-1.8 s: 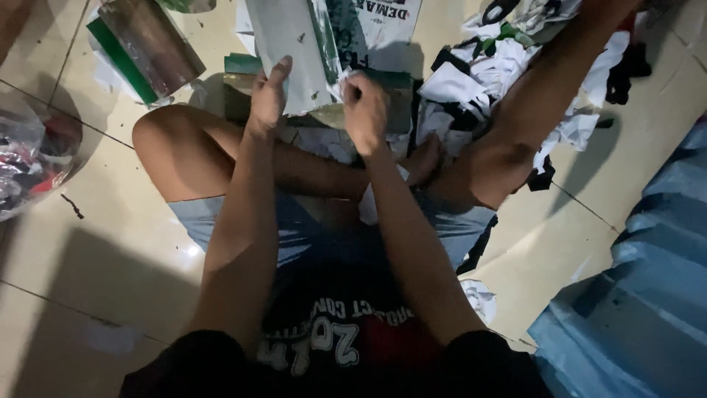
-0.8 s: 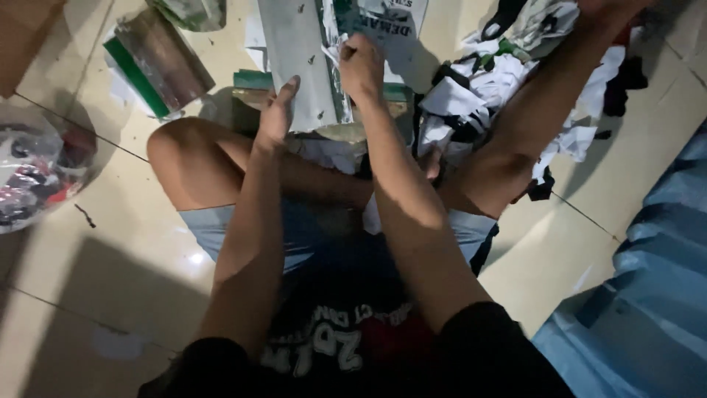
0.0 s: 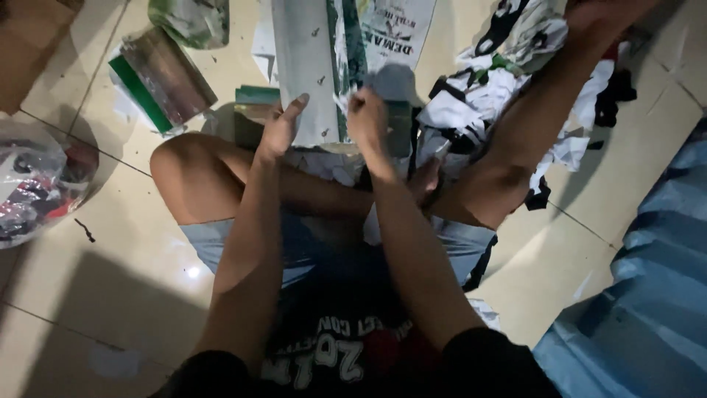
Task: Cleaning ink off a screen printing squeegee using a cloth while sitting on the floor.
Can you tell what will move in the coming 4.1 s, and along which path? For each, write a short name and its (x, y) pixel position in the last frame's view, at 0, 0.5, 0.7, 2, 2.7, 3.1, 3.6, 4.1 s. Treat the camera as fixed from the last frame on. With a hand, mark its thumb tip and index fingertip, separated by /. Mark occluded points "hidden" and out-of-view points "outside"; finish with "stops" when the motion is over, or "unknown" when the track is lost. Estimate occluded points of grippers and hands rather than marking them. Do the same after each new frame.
long metal squeegee with green blade: (316, 66) (323, 51) (315, 44) (325, 56) (321, 58) (321, 64) (316, 61) (321, 59)
small white wiping cloth: (345, 102) (352, 101) (349, 91) (349, 114) (384, 101) (388, 113) (337, 73) (336, 71)
left hand: (307, 92)/(307, 90) (310, 81)/(305, 79) (306, 70)/(300, 71) (309, 70)/(302, 75) (313, 77)/(293, 95) (314, 78)/(294, 87) (312, 78)/(307, 90) (314, 75)/(308, 94)
right hand: (354, 97)/(352, 105) (363, 103)/(361, 110) (358, 90)/(357, 95) (356, 117)/(356, 123) (387, 97)/(385, 96) (393, 117)/(395, 109) (349, 89)/(343, 95) (347, 82)/(340, 89)

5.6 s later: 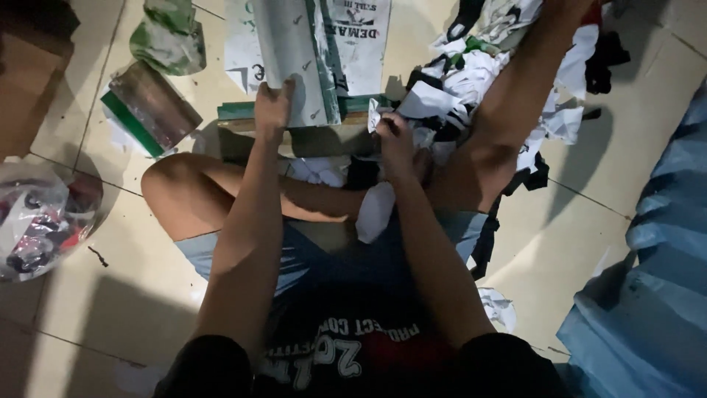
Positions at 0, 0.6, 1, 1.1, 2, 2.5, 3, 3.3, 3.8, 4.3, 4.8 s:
small white wiping cloth: (374, 115) (365, 114) (363, 119) (362, 118) (338, 88) (329, 103) (333, 89) (348, 95) (348, 82) stops
left hand: (293, 75)/(280, 84) (293, 70)/(281, 75) (297, 69)/(264, 53) (299, 74)/(269, 50) (305, 78)/(282, 51) stops
right hand: (379, 121)/(378, 117) (370, 125)/(370, 129) (368, 127)/(365, 127) (369, 125)/(366, 122) (336, 101)/(335, 89) (335, 102)/(327, 99) (339, 95)/(340, 90) (356, 93)/(357, 93) (351, 82)/(353, 77) (348, 87)/(352, 78) (350, 87)/(350, 83)

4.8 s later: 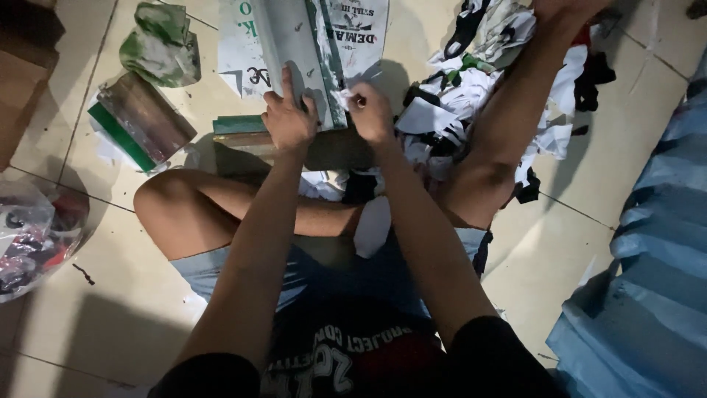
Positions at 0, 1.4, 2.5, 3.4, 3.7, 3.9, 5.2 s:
small white wiping cloth: (345, 98) (334, 108) (327, 61) (377, 115) (362, 101) (344, 110) (338, 88)
left hand: (307, 96)/(284, 65) (310, 95)/(284, 67) (311, 91)/(287, 66) (313, 83)/(279, 61) (311, 82)/(280, 61) stops
right hand: (350, 100)/(350, 96) (339, 113)/(335, 114) (327, 66)/(320, 65) (379, 112)/(377, 109) (356, 101)/(359, 96) (345, 113)/(344, 112) (343, 89)/(340, 96)

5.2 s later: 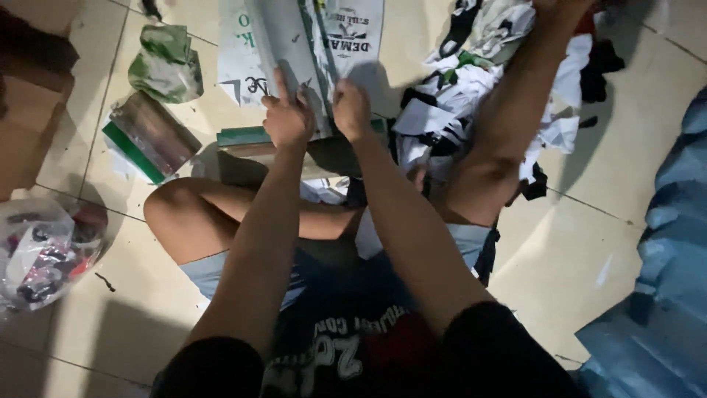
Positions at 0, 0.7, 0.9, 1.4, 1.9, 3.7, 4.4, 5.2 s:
long metal squeegee with green blade: (294, 64) (301, 67) (298, 68) (293, 63) (295, 65) (298, 71) (297, 74) (301, 84)
small white wiping cloth: (335, 93) (361, 114) (369, 113) (334, 98) (334, 112) (331, 110) (343, 102) (342, 138)
left hand: (301, 90)/(275, 68) (316, 118)/(311, 97) (315, 96)/(293, 67) (303, 99)/(279, 75) (306, 95)/(280, 75) (313, 95)/(284, 77) (309, 96)/(283, 75) (313, 91)/(279, 73)
right hand: (340, 94)/(337, 100) (369, 108)/(368, 110) (373, 110)/(372, 109) (333, 91)/(336, 90) (334, 116)/(334, 108) (340, 106)/(335, 105) (349, 105)/(344, 101) (349, 138)/(357, 147)

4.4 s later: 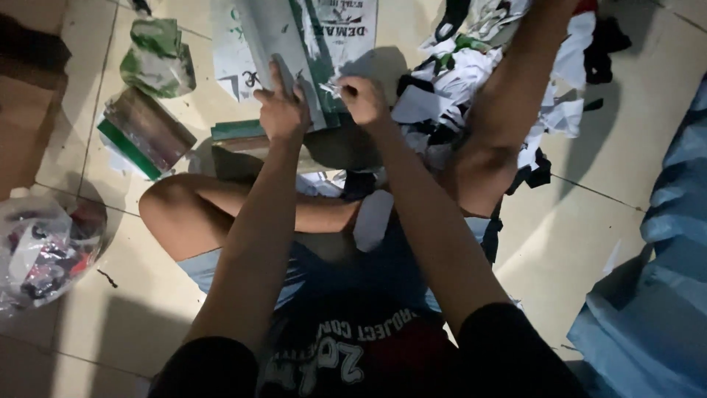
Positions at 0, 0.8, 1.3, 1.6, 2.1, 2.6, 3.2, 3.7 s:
long metal squeegee with green blade: (285, 57) (290, 69) (290, 61) (296, 76) (282, 64) (278, 82) (268, 51) (267, 54)
small white wiping cloth: (334, 87) (334, 125) (351, 114) (356, 116) (352, 115) (362, 103) (333, 91) (404, 67)
left hand: (298, 81)/(271, 59) (302, 76)/(266, 58) (289, 103)/(275, 84) (295, 116)/(264, 88) (278, 85)/(262, 94) (278, 105)/(272, 116) (281, 81)/(263, 75) (276, 89)/(262, 81)
right hand: (341, 90)/(336, 86) (340, 125)/(349, 133) (357, 122)/(361, 116) (361, 117)/(363, 112) (358, 121)/(363, 112) (367, 115)/(372, 109) (338, 105)/(342, 92) (394, 77)/(389, 72)

